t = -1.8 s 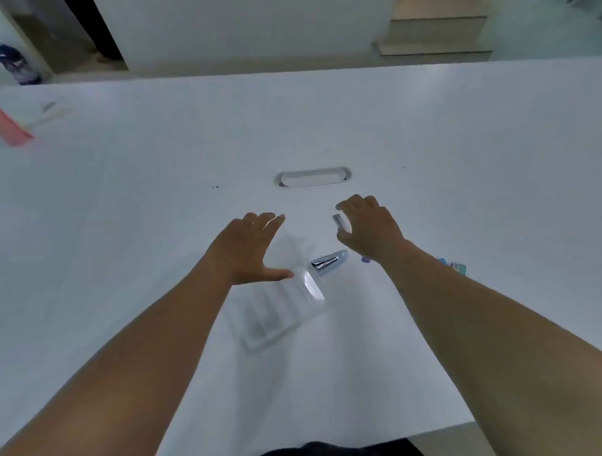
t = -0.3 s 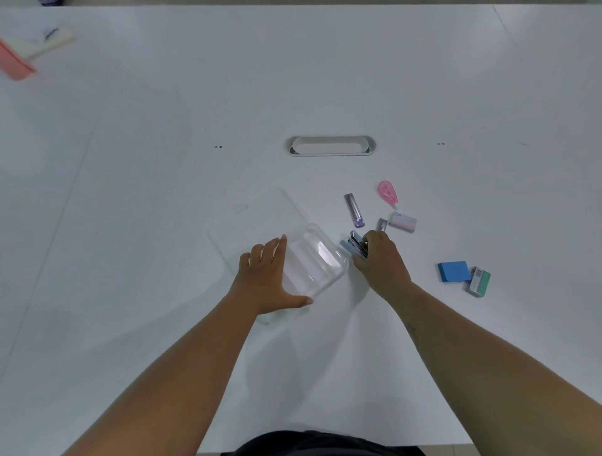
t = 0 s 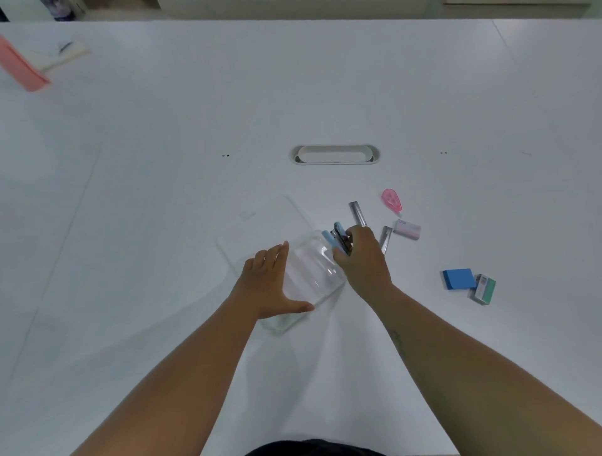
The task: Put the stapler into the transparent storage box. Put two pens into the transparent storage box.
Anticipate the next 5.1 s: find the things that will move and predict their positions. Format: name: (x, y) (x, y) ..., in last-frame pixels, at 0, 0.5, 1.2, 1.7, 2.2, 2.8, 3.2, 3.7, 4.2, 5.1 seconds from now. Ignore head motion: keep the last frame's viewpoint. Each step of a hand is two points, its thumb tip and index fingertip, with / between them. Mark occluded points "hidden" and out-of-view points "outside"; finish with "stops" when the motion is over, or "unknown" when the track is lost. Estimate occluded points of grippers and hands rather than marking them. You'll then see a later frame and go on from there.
light blue stapler: (340, 239) (328, 247) (322, 248) (322, 246) (342, 251) stops
short silver pen with purple cap: (357, 214) (357, 214) (357, 214) (357, 214) (357, 214) (364, 218) (367, 219) (365, 215) (311, 223) (321, 252)
short silver pen with purple cap: (386, 240) (386, 240) (386, 240) (386, 240) (382, 241) (387, 242) (391, 246) (394, 251) (345, 249) (330, 265)
left hand: (314, 306)/(286, 241) (303, 310)/(277, 245) (301, 313)/(278, 245) (302, 313)/(278, 246) (323, 279)/(297, 237) (350, 219)/(358, 201) (358, 216)/(359, 211) (353, 216)/(353, 209) (301, 226)/(298, 220) (303, 252)/(306, 244)
right hand: (338, 247)/(346, 242) (330, 257)/(337, 253) (335, 254)/(331, 252) (337, 268)/(323, 252) (377, 247)/(379, 236) (399, 253)/(400, 248) (401, 255)/(403, 249) (403, 258)/(406, 252) (355, 263)/(357, 254) (352, 280)/(366, 259)

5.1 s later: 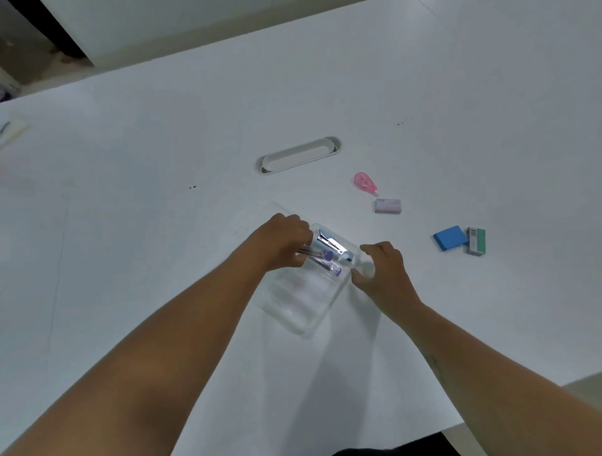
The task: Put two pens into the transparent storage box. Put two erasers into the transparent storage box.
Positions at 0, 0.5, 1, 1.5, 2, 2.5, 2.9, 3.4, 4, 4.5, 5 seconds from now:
short silver pen with purple cap: (315, 253) (327, 251) (333, 245) stops
pale lilac eraser: (388, 206) (388, 206) (388, 206) (386, 209) (468, 207) (522, 240) (529, 241) (450, 228) (332, 257) (332, 267) hidden
green and white eraser: (476, 241) (476, 241) (476, 241) (476, 241) (476, 241) (476, 241) (485, 237) (393, 217) (282, 256) (295, 274) (330, 270)
left hand: (297, 258)/(298, 249) (313, 252)/(319, 231) (310, 277)/(288, 228) (322, 280)/(291, 236) (392, 248)/(380, 210) (483, 261)/(485, 218) (490, 248)/(494, 216) (401, 230)/(392, 194) (295, 264)/(273, 232) (311, 278)/(281, 251) (344, 275)/(313, 253)
right hand: (352, 271)/(360, 246) (369, 265)/(377, 245) (383, 231)/(387, 213) (399, 216)/(392, 207) (478, 214)/(474, 204) (529, 250)/(527, 240) (535, 250)/(532, 240) (451, 238)/(456, 231) (331, 267)/(332, 256) (321, 275)/(325, 259) (375, 252)/(373, 246)

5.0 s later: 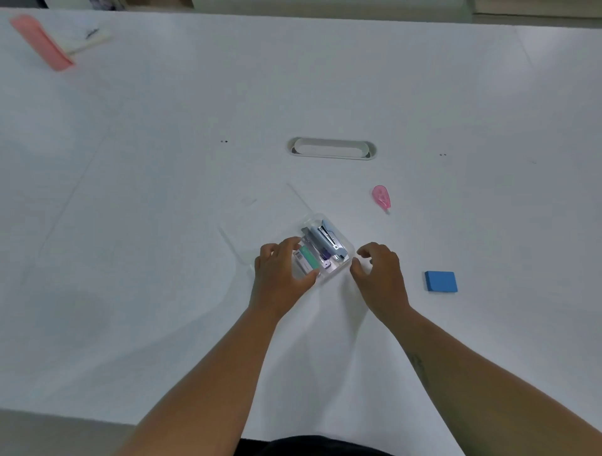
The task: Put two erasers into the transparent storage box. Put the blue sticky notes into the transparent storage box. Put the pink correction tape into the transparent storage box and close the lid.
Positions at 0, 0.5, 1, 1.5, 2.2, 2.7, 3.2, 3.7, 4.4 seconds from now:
green and white eraser: (306, 260) (320, 247) stops
blue sticky notes pad: (440, 281) (441, 281) (442, 280) (362, 262) (290, 272) (292, 270) (299, 239) stops
left hand: (317, 269)/(298, 239) (307, 299)/(268, 242) (317, 306)/(280, 249) (287, 320)/(246, 254) (277, 320)/(232, 261) (284, 313)/(240, 255) (298, 306)/(250, 251) (306, 292)/(260, 248) (303, 290)/(260, 247)
right hand: (356, 260)/(357, 255) (406, 280)/(418, 263) (428, 287)/(434, 273) (355, 275)/(363, 248) (302, 282)/(281, 253) (310, 278)/(284, 250) (356, 243)/(359, 221) (374, 197)/(378, 194) (379, 201)/(377, 190)

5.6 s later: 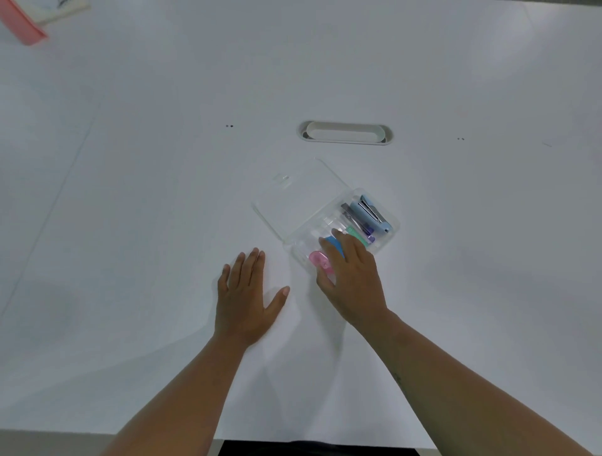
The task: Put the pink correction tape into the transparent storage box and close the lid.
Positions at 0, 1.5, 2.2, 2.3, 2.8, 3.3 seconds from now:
transparent storage box: (342, 235) (333, 225) (338, 231) (336, 230) (329, 222) (352, 168)
pink correction tape: (321, 261) (304, 235) stops
left hand: (282, 287)/(258, 255) (290, 151)/(291, 149) (296, 172)/(299, 164) (296, 191)/(302, 182) (291, 275)/(296, 249) (330, 208)/(323, 175)
right hand: (322, 267)/(324, 241) (346, 206)/(366, 175) (364, 166)/(355, 165) (369, 187)/(361, 184) (371, 271)/(360, 246) (365, 215)/(382, 180)

